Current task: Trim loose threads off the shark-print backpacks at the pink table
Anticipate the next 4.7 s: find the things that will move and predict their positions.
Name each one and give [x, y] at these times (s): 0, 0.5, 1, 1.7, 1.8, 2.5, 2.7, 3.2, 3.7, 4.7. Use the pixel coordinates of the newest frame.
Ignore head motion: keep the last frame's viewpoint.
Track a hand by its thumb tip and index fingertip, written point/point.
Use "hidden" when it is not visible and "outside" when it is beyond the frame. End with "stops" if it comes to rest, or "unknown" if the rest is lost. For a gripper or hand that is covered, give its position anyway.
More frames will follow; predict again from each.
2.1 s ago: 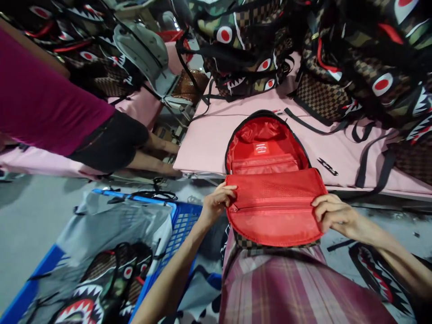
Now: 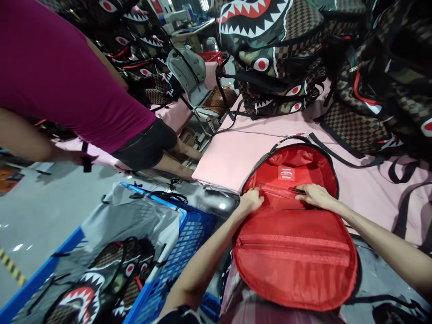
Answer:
shark-print checkered backpack with red lining: [292, 221] [292, 224] [340, 268] [331, 289] [319, 267] [344, 234] [342, 232] [332, 221] [325, 233] [308, 226]
small dark thread snips: [300, 191] hidden hidden [332, 252] [377, 254] [415, 185] [410, 186] [395, 188] [389, 201] [389, 299]
right hand: [297, 195]/[295, 191] [351, 226]/[337, 227] [358, 239]/[363, 205] [325, 258]/[319, 242] [346, 247]/[349, 243] [387, 187]/[391, 190] unknown

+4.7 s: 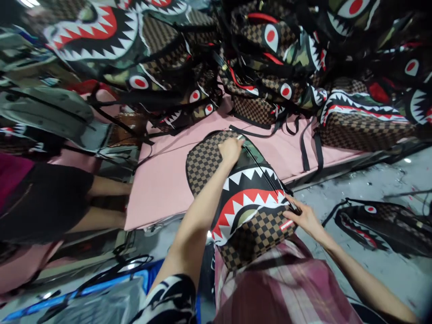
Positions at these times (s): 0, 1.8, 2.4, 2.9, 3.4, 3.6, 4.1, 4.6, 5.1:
shark-print checkered backpack with red lining: [242, 198] [261, 172] [251, 200] [246, 202] [190, 183] [201, 193] [196, 225] [199, 227] [205, 214]
small dark thread snips: [294, 210] hidden hidden [276, 162] [271, 153] hidden hidden hidden hidden
left hand: [243, 139]/[239, 144] [195, 173]/[212, 171] [203, 230]/[214, 224] [199, 214]/[201, 212] [217, 191]/[212, 197] [230, 208]/[236, 204] [212, 213]/[207, 200] [207, 268]/[204, 257] [205, 281]/[214, 284]
right hand: [284, 214]/[283, 197] [310, 168]/[305, 171] unknown

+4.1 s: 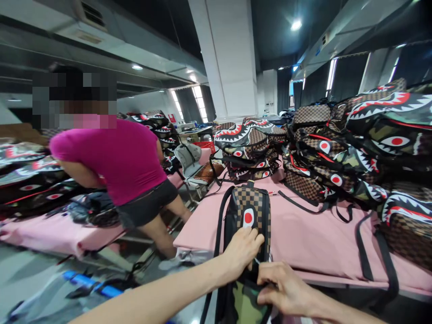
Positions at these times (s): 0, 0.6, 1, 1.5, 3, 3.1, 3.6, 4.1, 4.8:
shark-print checkered backpack with red lining: [246, 257] [249, 259] [254, 252] [245, 246] [244, 248] [244, 248] [244, 247] [243, 247] [240, 249]
small dark thread snips: hidden hidden hidden hidden [241, 296] [241, 296] [247, 268] [258, 270] [249, 290]
left hand: [256, 256]/[258, 241] [243, 307]/[245, 291] [238, 320]/outside [227, 319]/[238, 323] [230, 312]/[236, 311] [230, 315]/[234, 312] [231, 317]/[238, 317] [224, 312]/[232, 312] [230, 320]/[240, 320]
right hand: [260, 298]/[265, 293] [266, 291]/[266, 297] [269, 320]/[260, 318] [260, 304]/[248, 302] [251, 300]/[238, 298] [249, 301]/[238, 300] [233, 281]/[243, 290] [243, 277]/[250, 286] outside

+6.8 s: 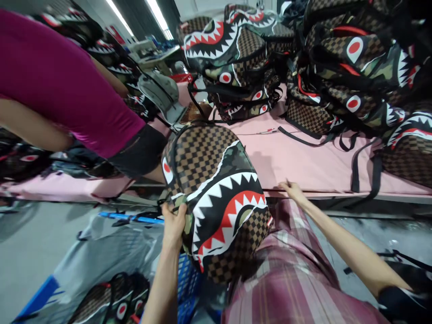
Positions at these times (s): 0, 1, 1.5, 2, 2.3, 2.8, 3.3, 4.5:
shark-print checkered backpack with red lining: hidden [266, 199] [271, 198] [274, 198] [276, 199] [298, 185] [306, 182] [314, 187]
small dark thread snips: hidden [292, 246] [288, 222] [285, 203] [284, 193] hidden hidden hidden
right hand: [277, 182]/[277, 188] [281, 240]/[266, 240] [271, 185]/[262, 181] [273, 196]/[275, 190] [271, 200]/[274, 201] [314, 222]/[308, 226] [322, 242]/[313, 241] [325, 204]/[321, 204]

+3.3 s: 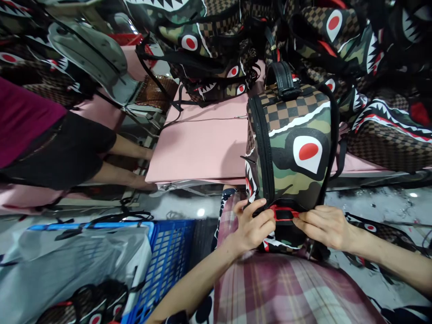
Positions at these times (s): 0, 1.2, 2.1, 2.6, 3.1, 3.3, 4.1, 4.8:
shark-print checkered backpack with red lining: [289, 169] [297, 174] [294, 179] [292, 179] [295, 178] [292, 178] stops
left hand: [269, 215]/[270, 225] [280, 229]/[298, 219] unknown
right hand: [305, 226]/[296, 226] [307, 189]/[302, 190] [294, 199]/[300, 202] [295, 197]/[301, 200] [294, 196]/[299, 198] [292, 197]/[298, 199] [294, 196]/[297, 197] [290, 197]/[295, 199]

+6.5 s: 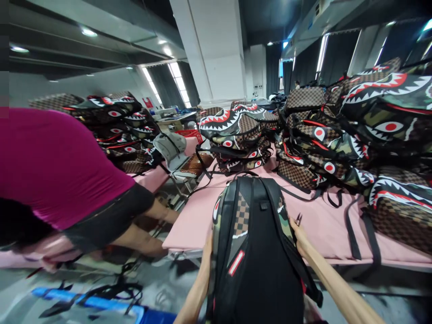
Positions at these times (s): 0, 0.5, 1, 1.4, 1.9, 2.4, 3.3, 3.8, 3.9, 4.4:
shark-print checkered backpack with red lining: [255, 252] [258, 212] [259, 224] [253, 240] [270, 227] [269, 225] [278, 218] [275, 218] [274, 222] [277, 219]
small dark thread snips: [298, 221] [322, 214] [285, 204] [298, 199] [338, 190] [313, 187] [317, 157] [289, 151] [289, 150] [296, 145]
right hand: [289, 214]/[283, 212] [307, 214]/[302, 209] [257, 216]/[280, 201] [298, 201]/[290, 200] [324, 188]/[319, 192] [315, 187]/[301, 170] [298, 160]/[295, 168] [282, 159]/[288, 168] [282, 161]/[286, 169] [281, 158]/[288, 166]

